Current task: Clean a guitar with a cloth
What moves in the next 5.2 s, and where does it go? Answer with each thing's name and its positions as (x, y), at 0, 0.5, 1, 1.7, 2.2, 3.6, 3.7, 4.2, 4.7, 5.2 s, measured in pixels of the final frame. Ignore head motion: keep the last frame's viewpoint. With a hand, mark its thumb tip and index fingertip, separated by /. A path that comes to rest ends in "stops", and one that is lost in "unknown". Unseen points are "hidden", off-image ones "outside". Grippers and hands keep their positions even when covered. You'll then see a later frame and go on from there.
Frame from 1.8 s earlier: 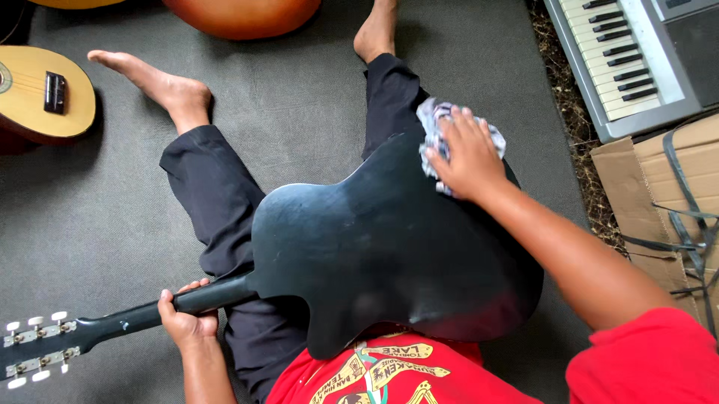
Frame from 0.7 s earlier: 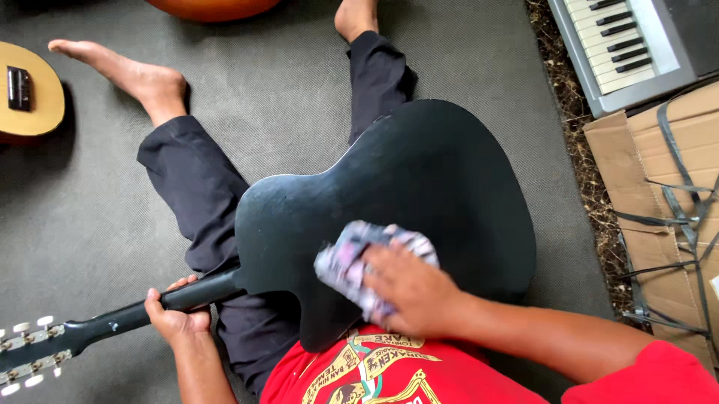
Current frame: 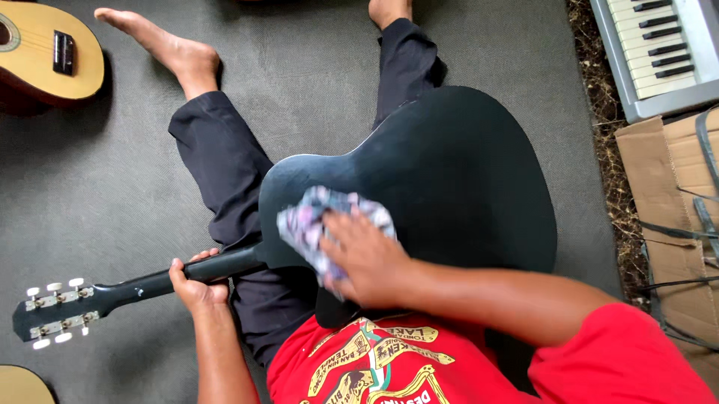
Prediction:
black acoustic guitar: (376, 196) (369, 223) (370, 208) (371, 217) (358, 235) (368, 232) (368, 231) (360, 234) (353, 232) (367, 229)
purple and white patterned cloth: (328, 228) (465, 169) (321, 252) (304, 237) (442, 129) (434, 118) (464, 104) (387, 177) (381, 184) (473, 112)
right hand: (324, 281)/(317, 239) (433, 200)/(454, 165) (321, 298)/(314, 263) (306, 288)/(293, 246) (409, 155)/(433, 125) (411, 146)/(427, 132) (435, 121)/(455, 90) (383, 223)/(378, 185) (374, 231)/(371, 189) (456, 132)/(473, 99)

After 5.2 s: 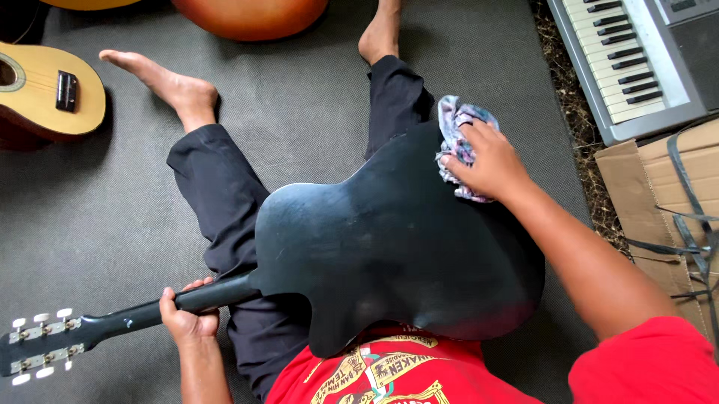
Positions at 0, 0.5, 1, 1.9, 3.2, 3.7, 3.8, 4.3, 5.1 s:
black acoustic guitar: (362, 254) (345, 267) (346, 234) (337, 257) (332, 247) stops
purple and white patterned cloth: (461, 139) (452, 155) (368, 272) (422, 272) (399, 287) (483, 234) (444, 267) (492, 223) (418, 244)
left hand: (170, 290)/(190, 288) (157, 306)/(177, 302) (160, 300)/(180, 298) (160, 301)/(183, 296) (159, 302)/(181, 297) (159, 301)/(179, 300) (158, 303)/(180, 298) (158, 302)/(180, 297) (156, 301)/(183, 293)
right hand: (446, 159)/(460, 127) (438, 179)/(458, 157) (375, 326)/(362, 282) (428, 323)/(419, 286) (393, 346)/(389, 303) (455, 268)/(469, 235) (424, 313)/(432, 273) (474, 257)/(490, 227) (408, 290)/(407, 253)

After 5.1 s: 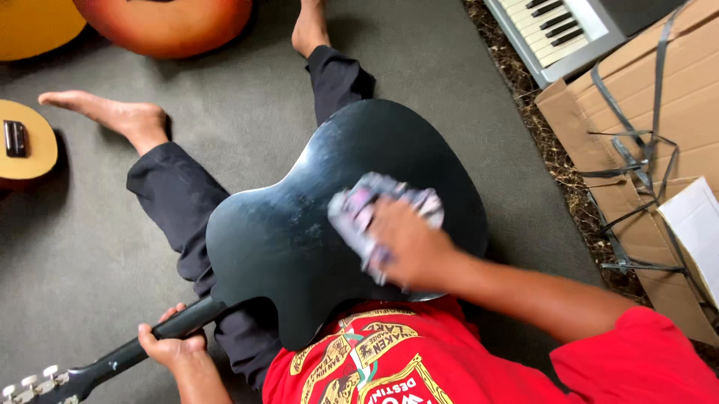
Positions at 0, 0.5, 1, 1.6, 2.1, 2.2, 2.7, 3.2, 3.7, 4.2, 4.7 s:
black acoustic guitar: (311, 241) (314, 240) (317, 248) (311, 224) (313, 270) (319, 217) (330, 253) (331, 250) (329, 274) (329, 251) (335, 249)
purple and white patterned cloth: (375, 215) (408, 139) (375, 182) (339, 235) (320, 213) (306, 244) (370, 149) (369, 134) (284, 200) (348, 157) (376, 111)
right hand: (374, 260)/(367, 227) (401, 175)/(407, 143) (377, 222)/(367, 198) (352, 283)/(334, 249) (324, 257)/(308, 234) (316, 293)/(299, 257) (355, 188)/(363, 152) (358, 167)/(361, 141) (287, 245)/(273, 214) (334, 194)/(341, 170) (356, 138)/(368, 120)

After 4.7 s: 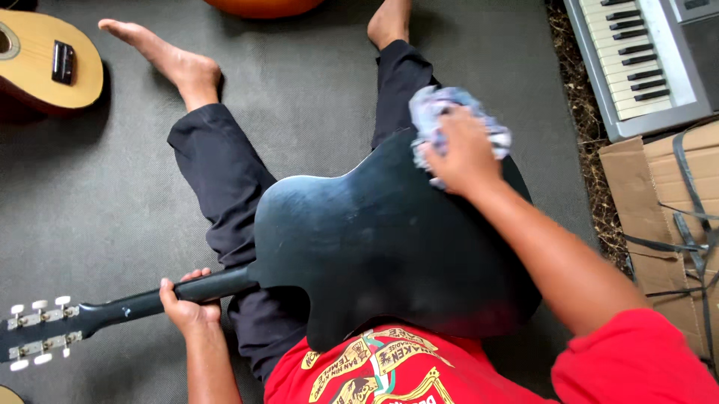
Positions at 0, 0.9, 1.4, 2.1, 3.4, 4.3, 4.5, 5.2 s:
black acoustic guitar: (359, 249) (361, 248) (349, 223) (348, 255) (361, 250) (367, 276) (363, 247) (363, 244)
purple and white patterned cloth: (452, 126) (431, 129) (347, 250) (361, 181) (406, 143) (334, 208) (394, 158) (374, 196)
right hand: (423, 148)/(440, 133) (405, 158)/(421, 124) (366, 305)/(340, 270) (353, 233)/(347, 201) (389, 160)/(375, 138) (330, 250)/(310, 221) (372, 197)/(366, 165) (368, 245)/(349, 213)

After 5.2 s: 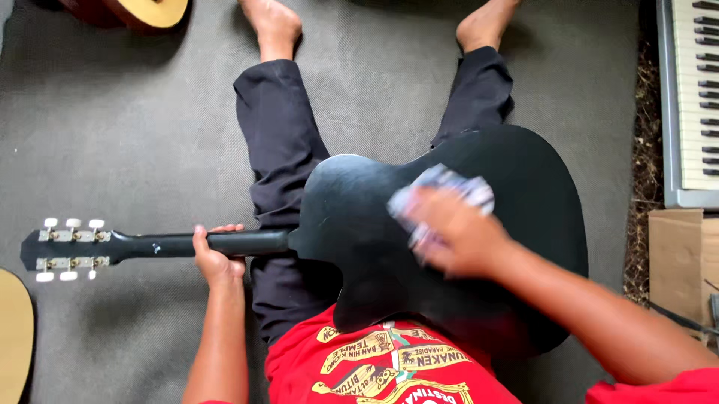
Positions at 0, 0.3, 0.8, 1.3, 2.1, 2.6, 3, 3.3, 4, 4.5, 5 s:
black acoustic guitar: (393, 244) (395, 282) (399, 243) (409, 240) (405, 243) (404, 244) (405, 242) (408, 238) (407, 261) (405, 243) (425, 216)
purple and white patterned cloth: (438, 202) (392, 200) (389, 163) (327, 239) (342, 165) (324, 291) (328, 187) (341, 250) (333, 211) (335, 260) (349, 236)
right hand: (418, 249)/(408, 213) (360, 245)/(353, 210) (379, 192)/(378, 159) (322, 309)/(298, 268) (334, 208)/(324, 170) (333, 352)/(294, 312) (353, 193)/(324, 163) (330, 316)/(314, 286) (327, 251)/(313, 236) (332, 320)/(315, 303) (345, 288)/(348, 263)

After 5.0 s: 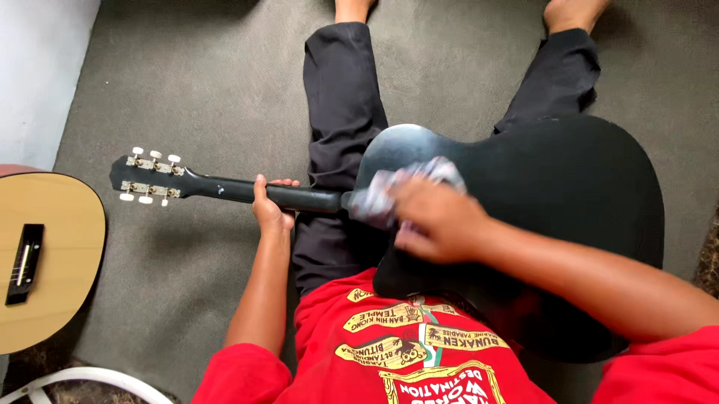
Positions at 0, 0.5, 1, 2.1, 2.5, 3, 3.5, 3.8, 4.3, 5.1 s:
black acoustic guitar: (477, 196) (445, 222) (445, 224) (453, 222) (449, 224) (451, 222) (453, 218) (450, 219) (457, 201) (450, 219)
purple and white patterned cloth: (404, 193) (475, 160) (474, 184) (383, 211) (496, 180) (397, 224) (391, 209) (400, 126) (375, 184) (391, 124)
right hand: (392, 241)/(398, 220) (453, 209)/(452, 172) (469, 232)/(458, 198) (356, 265)/(360, 227) (475, 217)/(494, 179) (374, 264)/(366, 236) (376, 259)/(361, 234) (393, 137)/(399, 120) (367, 217)/(352, 192) (394, 134)/(385, 106)

